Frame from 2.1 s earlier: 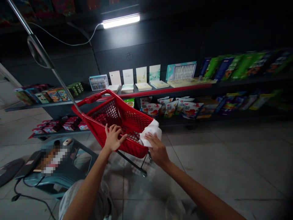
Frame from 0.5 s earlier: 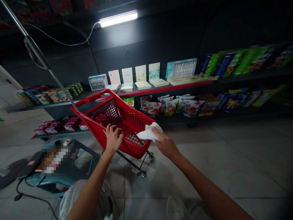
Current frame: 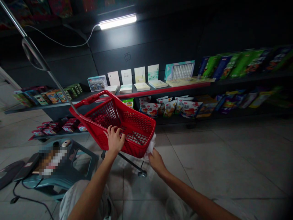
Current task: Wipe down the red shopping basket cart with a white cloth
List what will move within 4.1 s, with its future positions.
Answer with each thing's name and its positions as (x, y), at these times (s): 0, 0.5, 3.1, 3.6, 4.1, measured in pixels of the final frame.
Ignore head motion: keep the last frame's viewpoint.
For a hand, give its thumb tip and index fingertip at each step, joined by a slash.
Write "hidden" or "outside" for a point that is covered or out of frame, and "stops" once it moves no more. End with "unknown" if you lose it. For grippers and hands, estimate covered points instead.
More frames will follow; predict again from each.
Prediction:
red shopping basket cart: (118, 126) (118, 128) (137, 136) stops
white cloth: (151, 147) (161, 136) (120, 134) hidden hidden
left hand: (123, 134)/(123, 132) (120, 136)/(122, 134) (119, 134)/(117, 124) stops
right hand: (148, 154)/(143, 149) (160, 140)/(161, 137) (114, 123)/(115, 124) unknown

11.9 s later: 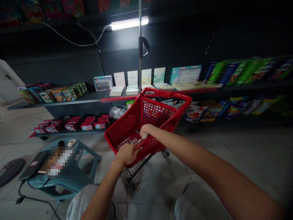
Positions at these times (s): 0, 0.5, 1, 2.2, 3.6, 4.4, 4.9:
red shopping basket cart: (144, 127) (151, 127) (154, 125) stops
white cloth: hidden (181, 103) (180, 130) hidden (185, 130) (159, 141) (138, 150)
left hand: (141, 148)/(138, 150) (139, 144)/(135, 144) (144, 140)/(139, 143) (140, 139)/(136, 145) (142, 141)/(137, 145) (140, 140)/(135, 145) (139, 140)/(135, 145)
right hand: (143, 139)/(144, 138) (188, 115)/(181, 103) (166, 140)/(169, 129) unknown

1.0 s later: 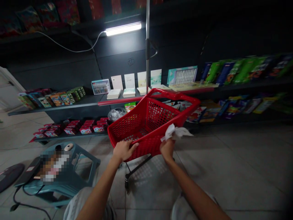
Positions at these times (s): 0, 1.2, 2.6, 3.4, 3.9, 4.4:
white cloth: (174, 132) hidden (181, 132) (154, 144) (132, 154) (164, 135)

